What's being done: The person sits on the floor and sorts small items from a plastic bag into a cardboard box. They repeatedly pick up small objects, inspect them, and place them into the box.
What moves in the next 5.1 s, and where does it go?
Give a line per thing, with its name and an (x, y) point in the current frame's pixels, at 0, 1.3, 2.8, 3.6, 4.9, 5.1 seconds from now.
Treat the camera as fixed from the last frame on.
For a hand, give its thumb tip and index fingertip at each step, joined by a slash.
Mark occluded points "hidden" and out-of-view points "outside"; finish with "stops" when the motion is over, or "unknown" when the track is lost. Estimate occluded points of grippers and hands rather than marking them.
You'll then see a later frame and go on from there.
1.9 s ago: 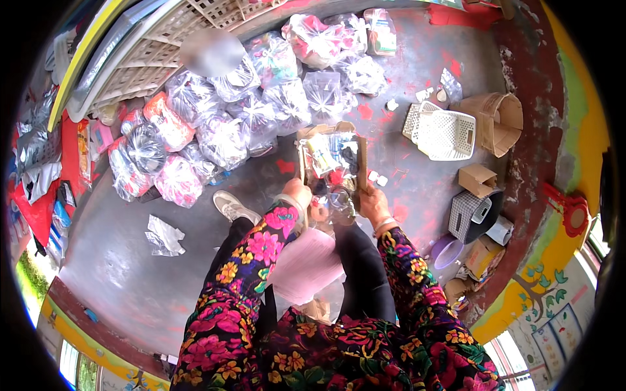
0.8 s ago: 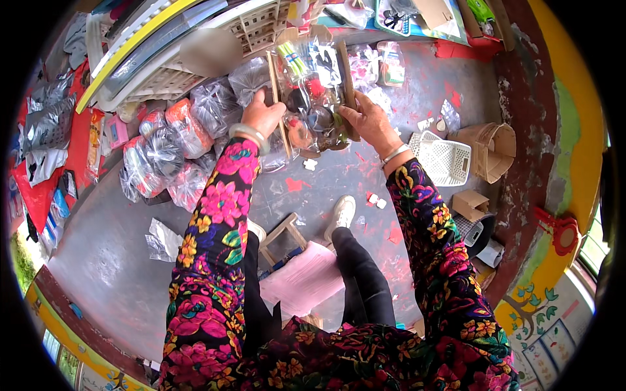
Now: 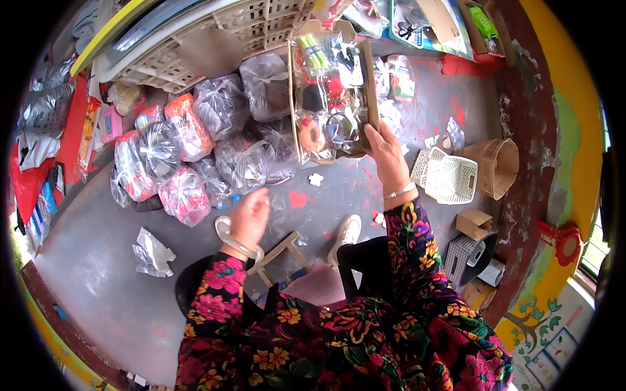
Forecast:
thin translucent plastic bag: (155, 252) (155, 252) (155, 252) (160, 235) (179, 235) (175, 235)
left hand: (266, 202)/(265, 191) (232, 201)/(230, 191) (180, 280)/(178, 281) (166, 255)/(163, 253) (191, 245)/(193, 243) (189, 246)/(191, 245)
right hand: (370, 127)/(366, 118) (356, 121)/(360, 100) (270, 210)/(266, 195) (284, 207)/(282, 193) (278, 221)/(274, 205) (277, 219)/(272, 205)

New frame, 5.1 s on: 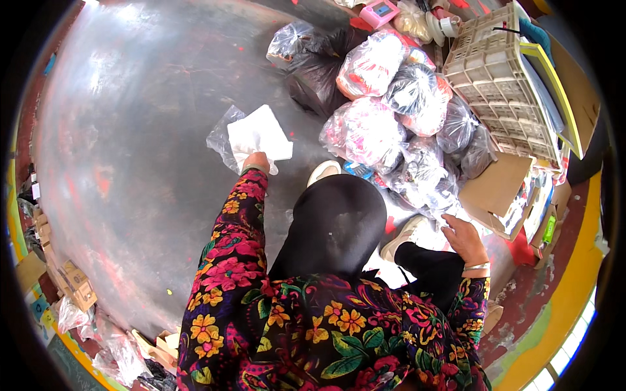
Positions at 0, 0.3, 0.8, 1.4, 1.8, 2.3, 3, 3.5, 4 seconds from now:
thin translucent plastic bag: (259, 137) (257, 138) (263, 143) (238, 119) (249, 148) (230, 98) (250, 158) (266, 147) (475, 218)
left hand: (262, 160)/(261, 160) (249, 157)/(250, 158) (247, 152)/(244, 151) (195, 158)/(196, 158) (228, 150)/(226, 148) (198, 126)/(192, 125) (217, 147)/(217, 144) (230, 123)/(235, 129) (520, 236)/(523, 238)
right hand: (446, 229)/(447, 217) (448, 229)/(449, 216) (450, 230)/(451, 217) (456, 234)/(457, 222) (451, 230)/(452, 218) (452, 229)/(452, 219) (451, 229)/(452, 216) (454, 232)/(455, 220) (474, 263)/(472, 215)

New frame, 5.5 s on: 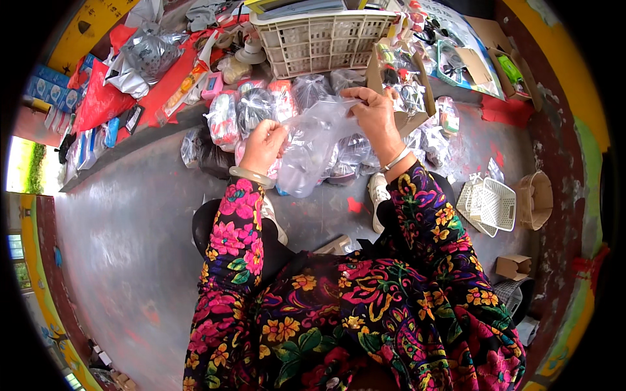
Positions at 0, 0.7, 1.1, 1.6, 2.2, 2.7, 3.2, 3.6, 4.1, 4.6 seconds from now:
thin translucent plastic bag: (313, 142) (320, 133) (306, 122) (297, 123) (299, 126) (316, 148) (317, 144) (309, 125) (297, 126) (292, 120)
left hand: (286, 130)/(284, 130) (279, 144)/(271, 142) (259, 128)/(261, 125) (255, 133)/(256, 114) (260, 132)/(261, 125) (300, 144)/(306, 138) (283, 139)/(284, 134) (254, 126)/(254, 124) (249, 115)/(253, 119) (275, 120)/(279, 122)
right hand: (351, 105)/(345, 96) (380, 85)/(370, 95) (358, 99)/(344, 99) (339, 123)/(331, 127) (332, 118)/(323, 104) (325, 128)/(329, 125) (330, 120)/(330, 116) (355, 97)/(348, 97) (348, 103)/(343, 102) (322, 103)/(320, 104)

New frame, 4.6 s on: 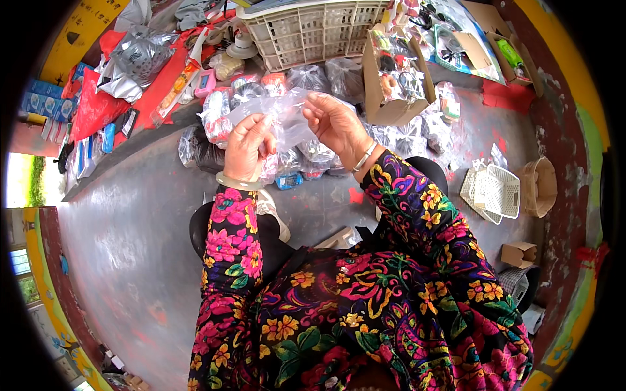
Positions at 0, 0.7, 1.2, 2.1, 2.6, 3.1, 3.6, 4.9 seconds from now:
thin translucent plastic bag: (282, 117) (286, 122) (279, 140) (304, 154) (310, 154) (295, 152) (302, 152) (326, 179)
left hand: (264, 119)/(269, 120) (237, 117)/(242, 117) (239, 119)/(244, 122) (285, 140)/(282, 121) (289, 153)/(287, 128) (269, 131)/(269, 118) (270, 127)/(282, 112) (298, 151)/(299, 158)
right hand: (313, 97)/(310, 98) (320, 139)/(316, 138) (308, 152)/(304, 132) (302, 133)/(300, 134) (322, 101)/(319, 104) (341, 187)/(339, 183) (303, 146)/(299, 99) (310, 140)/(314, 136)

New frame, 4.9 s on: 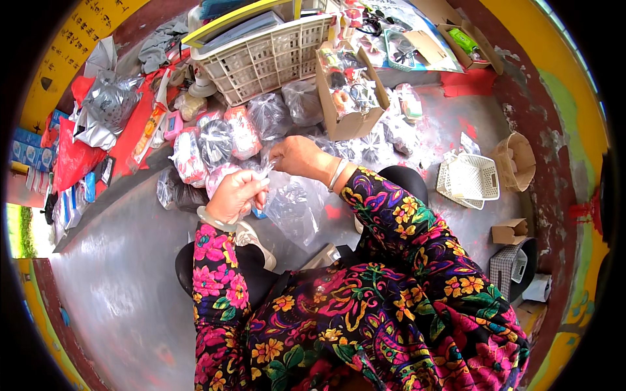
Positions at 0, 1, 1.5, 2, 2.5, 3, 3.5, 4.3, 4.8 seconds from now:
thin translucent plastic bag: (293, 203) (287, 171) (294, 148) (295, 155) (283, 150) (295, 153) (289, 148) (291, 171) (287, 165)
clear tape roll with dark core: hidden (365, 102) (342, 80) hidden hidden hidden hidden hidden hidden
orange tape roll: (342, 102) (342, 102) (342, 102) (342, 102) (342, 102) (346, 103) (345, 102) (279, 164) (277, 159)
left hand: (262, 181)/(264, 187) (247, 125)/(256, 124) (256, 135)/(262, 128) (267, 155)/(269, 145) (250, 158)/(257, 159) (255, 148)/(264, 147) (253, 140)/(264, 139) (253, 151)/(260, 145) (245, 154)/(255, 152)
right hand: (273, 168)/(277, 164) (372, 100)/(376, 93) (353, 83)/(350, 80) (316, 150)/(316, 149) (307, 136)/(300, 118) (352, 99)/(359, 95) (348, 95)/(356, 91) (282, 161)/(278, 160) (284, 132)/(279, 132)

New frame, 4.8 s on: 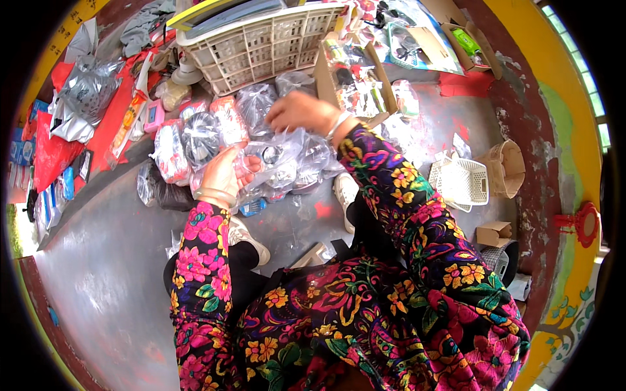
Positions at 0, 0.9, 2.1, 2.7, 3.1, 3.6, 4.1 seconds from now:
thin translucent plastic bag: (279, 158) (282, 157) (275, 153) (279, 145) stops
small yellow-green packet: (378, 99) (383, 78) (275, 148) (281, 144) stops
black and red packaged trinket: (346, 75) (346, 75) (346, 75) (345, 76) (346, 80) (346, 76) (326, 100)
right hand: (278, 123)/(273, 122) (383, 84)/(388, 81) (289, 124)/(294, 124) (349, 79)/(355, 75) (351, 79)/(355, 79) (356, 75)/(356, 71) (342, 97)/(337, 92)

